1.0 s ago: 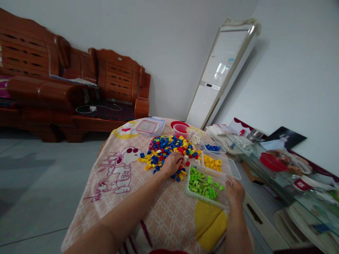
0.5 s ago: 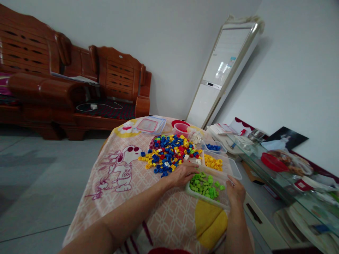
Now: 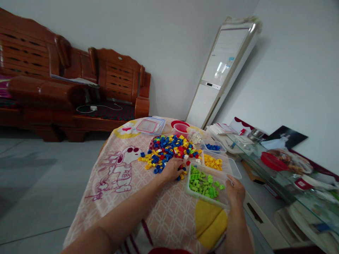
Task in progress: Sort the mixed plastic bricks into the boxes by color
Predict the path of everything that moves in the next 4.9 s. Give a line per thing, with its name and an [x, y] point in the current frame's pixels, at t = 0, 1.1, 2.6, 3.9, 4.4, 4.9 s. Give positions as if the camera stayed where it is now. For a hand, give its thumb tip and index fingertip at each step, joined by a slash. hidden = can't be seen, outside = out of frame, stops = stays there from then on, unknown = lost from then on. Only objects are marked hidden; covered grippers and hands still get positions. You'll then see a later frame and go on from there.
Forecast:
left hand: [183, 170]/[185, 165] [185, 176]/[190, 168] [179, 164]/[186, 166] [189, 156]/[193, 155] [192, 161]/[195, 161] [189, 161]/[193, 159]
right hand: [228, 180]/[227, 176] [234, 172]/[239, 169] [228, 169]/[228, 171] stops

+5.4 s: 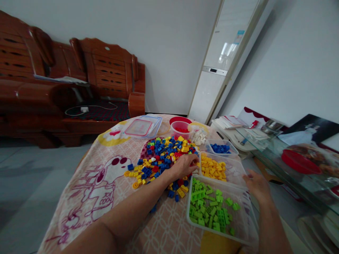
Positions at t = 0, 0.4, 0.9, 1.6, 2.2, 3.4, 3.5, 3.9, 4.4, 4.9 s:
left hand: [197, 167]/[198, 164] [200, 170]/[202, 167] [189, 156]/[194, 152] [185, 169]/[186, 170] [184, 172]/[186, 173] [188, 169]/[189, 171] [184, 173]/[185, 175] [186, 182]/[184, 175] [187, 182]/[185, 176] [196, 166]/[194, 166]
right hand: [243, 175]/[245, 171] [227, 175]/[223, 170] stops

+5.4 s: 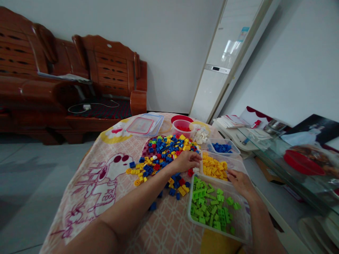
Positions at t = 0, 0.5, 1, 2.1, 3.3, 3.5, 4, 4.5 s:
yellow plastic brick: hidden hidden hidden hidden hidden [190, 171] [203, 163] hidden
left hand: [198, 166]/[202, 162] [186, 187]/[190, 180] [187, 183]/[191, 177] [196, 165]/[195, 164] [183, 183]/[185, 184] [189, 172]/[189, 172] [201, 170]/[204, 166] [192, 157]/[197, 153]

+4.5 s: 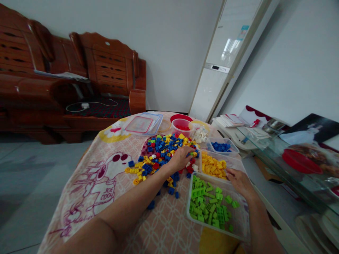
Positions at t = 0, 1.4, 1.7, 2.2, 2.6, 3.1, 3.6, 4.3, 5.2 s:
left hand: [191, 156]/[196, 152] [201, 168]/[209, 166] [197, 166]/[203, 169] [195, 165]/[204, 164] [197, 167]/[203, 165] [197, 166]/[204, 165] [196, 166]/[204, 164] [184, 154]/[190, 148] [184, 154]/[189, 149]
right hand: [228, 173]/[223, 170] [228, 173]/[222, 171] [227, 173]/[223, 171] [228, 170]/[221, 166] [208, 170]/[199, 167] [217, 168]/[211, 166] [225, 171]/[220, 172] stops

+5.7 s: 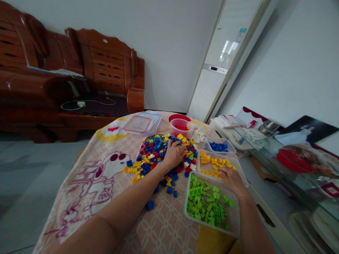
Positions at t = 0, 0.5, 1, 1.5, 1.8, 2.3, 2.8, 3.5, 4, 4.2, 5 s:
yellow plastic brick: [186, 152] [198, 158] hidden hidden hidden hidden hidden hidden hidden hidden hidden
left hand: [185, 153]/[186, 151] [196, 160]/[200, 158] [187, 152]/[192, 149] [187, 156]/[189, 160] [188, 154]/[193, 154] [201, 168]/[206, 166] [179, 160]/[183, 160] [184, 155]/[185, 154] [199, 168]/[205, 164] [192, 160]/[196, 157] [172, 166]/[176, 164]

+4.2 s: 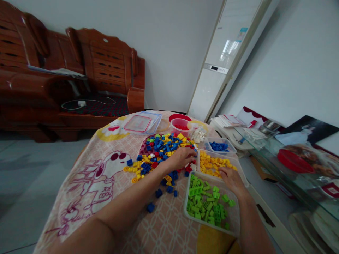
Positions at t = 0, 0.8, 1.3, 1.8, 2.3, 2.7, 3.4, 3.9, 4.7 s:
yellow plastic brick: hidden hidden hidden hidden hidden hidden [175, 154] [178, 150] [201, 162]
left hand: [192, 159]/[197, 157] [172, 165]/[176, 164] [190, 160]/[192, 160] [196, 162]/[202, 158] [170, 151]/[170, 153] [171, 152]/[173, 154] [173, 153]/[175, 154] [175, 151]/[178, 152] [198, 166]/[203, 162]

